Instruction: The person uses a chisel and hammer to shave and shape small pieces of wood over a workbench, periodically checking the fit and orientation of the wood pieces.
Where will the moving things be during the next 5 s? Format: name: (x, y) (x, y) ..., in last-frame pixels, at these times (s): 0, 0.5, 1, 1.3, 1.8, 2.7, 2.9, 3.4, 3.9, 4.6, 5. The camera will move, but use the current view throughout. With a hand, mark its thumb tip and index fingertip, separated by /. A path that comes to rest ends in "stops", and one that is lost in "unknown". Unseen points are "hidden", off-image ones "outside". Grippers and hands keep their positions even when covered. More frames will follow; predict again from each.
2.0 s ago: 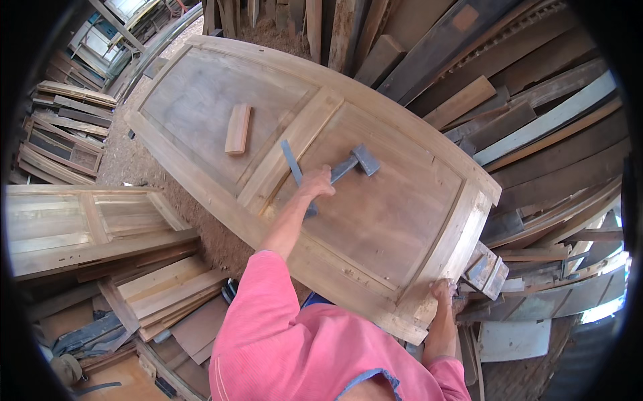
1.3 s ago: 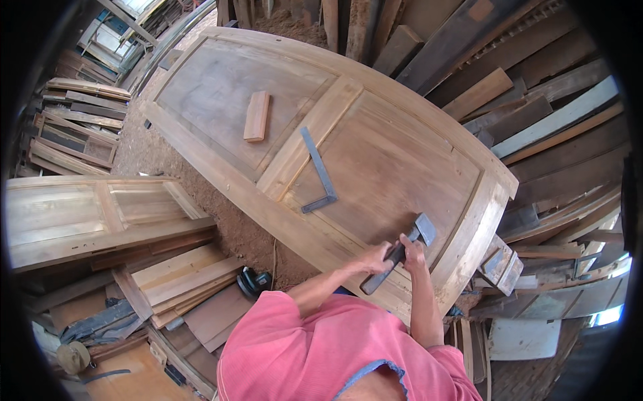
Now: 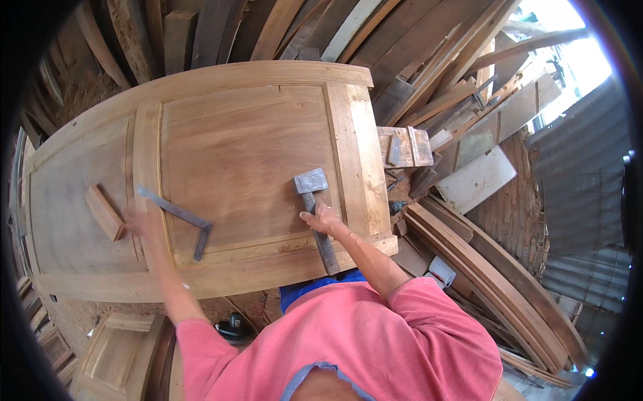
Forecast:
hatchet-style hammer with dark handle: (316, 208) (309, 209) (308, 210) (308, 210) (308, 210) (308, 210) (308, 210) (308, 210) (308, 210) (306, 203) (398, 188)
steel chisel with dark handle: (395, 181) (395, 181) (395, 181) (395, 181) (395, 181) hidden hidden hidden (436, 159) (357, 173) (371, 173)
left hand: (147, 200)/(131, 203) (341, 198)/(331, 175) (363, 199)/(352, 181) (362, 198)/(353, 180) (361, 199)/(353, 180) (364, 197)/(349, 181) (367, 195)/(351, 180) (359, 199)/(347, 183) (363, 192)/(349, 175) (315, 243)/(298, 236) (387, 227)/(373, 214)
right hand: (303, 215)/(317, 210) (352, 219)/(353, 213) (392, 216)/(391, 217) (392, 219)/(391, 218) (394, 221)/(392, 223) (384, 195)/(384, 195) (378, 195)/(379, 196) (399, 201)/(397, 202) (431, 178)/(431, 172) (368, 202)/(366, 189) (387, 174)/(383, 176)

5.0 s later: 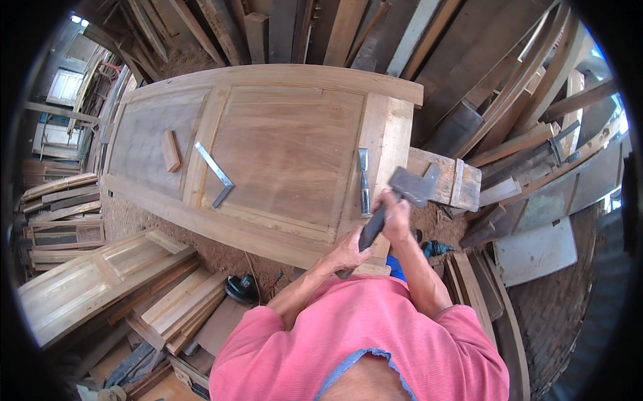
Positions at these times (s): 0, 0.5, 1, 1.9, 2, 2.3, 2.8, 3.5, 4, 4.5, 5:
hatchet-style hammer with dark handle: (387, 209) (457, 246) (461, 246) (490, 228) (496, 224) (534, 211) (536, 207) (540, 206) (556, 199) (495, 174) (534, 183)
steel chisel with dark handle: (365, 184) (366, 181) (408, 183) (448, 146) (449, 144) (458, 141) (461, 147) (456, 146) (456, 155) (453, 160) (454, 162)
left hand: (367, 247)/(362, 229) (367, 192)/(375, 190) (421, 185)/(424, 180) (460, 154)/(456, 144) (460, 151)/(457, 143) (465, 148)/(465, 143) (466, 151)/(463, 144) (467, 152)/(462, 149) (465, 162)/(461, 158) (465, 168)/(462, 162) (462, 168)/(462, 163)
right hand: (382, 191)/(380, 192) (454, 234)/(451, 240) (453, 236)/(449, 243) (479, 221)/(472, 229) (483, 218)/(477, 225) (517, 202)/(515, 200) (517, 202)/(517, 198) (520, 199)/(520, 195) (540, 191)/(540, 184) (484, 180)/(488, 176) (499, 166)/(500, 163)

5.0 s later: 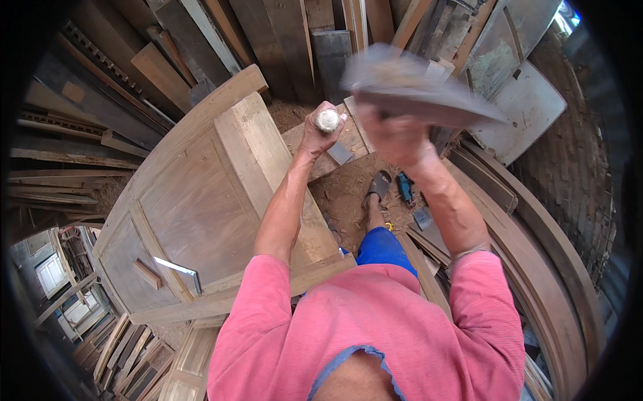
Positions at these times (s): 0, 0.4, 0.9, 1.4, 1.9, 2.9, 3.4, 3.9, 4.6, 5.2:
hatchet-style hammer with dark handle: (417, 100) (391, 124) (375, 161) (381, 154) (395, 132) (374, 104) (383, 134) stops
steel chisel with dark handle: (327, 122) (326, 127) (313, 107) (302, 110) (325, 131) (313, 125) (327, 151) (360, 167) (350, 173) (363, 195)
small flat gray-faced wood piece: (340, 153) (340, 153) (340, 153) (340, 153) (340, 153) (340, 153) (340, 153) (340, 153) (323, 155) (329, 164)
left hand: (343, 119)/(338, 114) (342, 127)/(334, 119) (325, 95)/(321, 102) (321, 100)/(315, 106) (339, 121)/(330, 123) (328, 119)/(320, 120) (341, 139)/(332, 138) (371, 183)/(385, 163) (333, 164)/(327, 155) (340, 182)/(342, 183)
right hand: (354, 110)/(357, 100) (352, 142)/(354, 129) (350, 153)/(353, 146) (358, 147)/(360, 141) (368, 133)/(369, 129) (360, 116)/(362, 99) (372, 132)/(382, 128) (355, 162)/(350, 158) (344, 174)/(350, 173) (351, 191)/(346, 193)

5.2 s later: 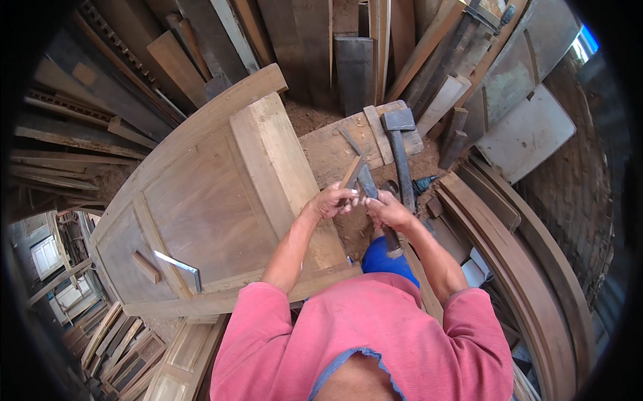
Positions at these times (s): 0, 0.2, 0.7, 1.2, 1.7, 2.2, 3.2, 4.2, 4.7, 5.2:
steel chisel with dark handle: (378, 206) (373, 203) (391, 197) (380, 174) (394, 197) (363, 202) (333, 211) (375, 197) (371, 207) (361, 199)
small flat gray-faced wood piece: (352, 174) (351, 173) (356, 176) (361, 182) (308, 176) (318, 185) (311, 201) (320, 183) (339, 178) (337, 177)
left hand: (355, 191)/(357, 192) (353, 191)/(351, 195) (356, 187)/(338, 179) (352, 173)/(357, 179) (296, 163)/(310, 163) (311, 182)/(313, 176) (309, 207)/(322, 209) (319, 182)/(329, 186) (338, 175)/(344, 179) (342, 177)/(348, 183)
right hand: (366, 201)/(361, 203) (362, 195)/(367, 191) (379, 177)/(376, 176) (367, 173)/(371, 179) (384, 200)/(389, 199) (347, 191)/(344, 196) (315, 208)/(316, 211) (370, 194)/(369, 190) (379, 222)/(376, 194) (373, 214)/(369, 192)

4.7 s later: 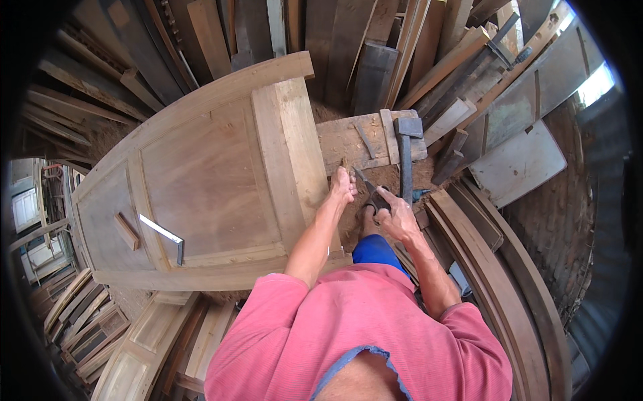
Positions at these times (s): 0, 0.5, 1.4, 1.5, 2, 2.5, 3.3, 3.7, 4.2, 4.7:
steel chisel with dark handle: (377, 197) (370, 188) (355, 174) (364, 173) (364, 182) (361, 186) (362, 181) (366, 181) (354, 175) (359, 182)
left hand: (343, 167)/(349, 172) (347, 169)/(353, 175) (343, 169)/(352, 176) (345, 170)/(352, 176) (346, 172)/(351, 180) (347, 173)/(354, 180) (348, 173)/(353, 179) (348, 173)/(348, 174) (346, 170)/(351, 175) (352, 174)/(359, 182)
right hand: (383, 212)/(382, 187) (380, 203)/(378, 183) (363, 189)/(360, 176) (372, 185)/(368, 171) (376, 194)/(371, 179) (369, 200)/(367, 191) (367, 196)/(365, 191) (377, 186)/(374, 176) (365, 193)/(362, 182) (369, 194)/(366, 182)

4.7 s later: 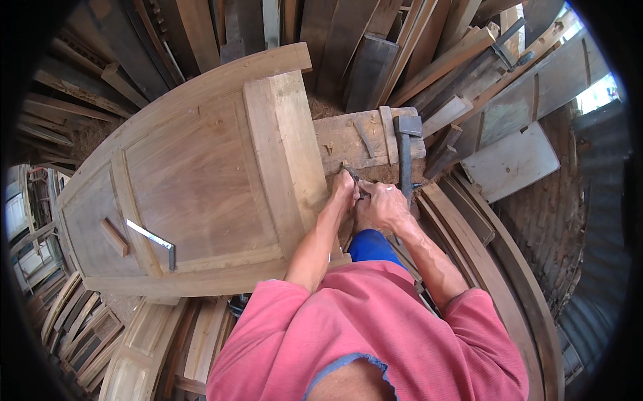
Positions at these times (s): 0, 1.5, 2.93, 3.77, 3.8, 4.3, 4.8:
steel chisel with dark handle: (359, 183) (352, 173) (373, 186) (308, 229) (309, 234) (253, 342) (313, 376)
small flat gray-faced wood piece: (343, 168) (340, 164) (338, 169) (281, 250) (276, 248) (212, 238) (271, 312)
left hand: (347, 171)/(355, 180) (344, 165)/(350, 176) (333, 168)/(341, 177) (265, 250)/(289, 257) (258, 247)/(284, 255) (201, 252)/(224, 254) (252, 311)/(266, 317)
right hand: (370, 197)/(366, 183) (363, 198)/(358, 179) (373, 191)/(369, 168) (295, 251)/(302, 224) (298, 256)/(302, 229) (238, 325)/(225, 321) (302, 366)/(293, 360)

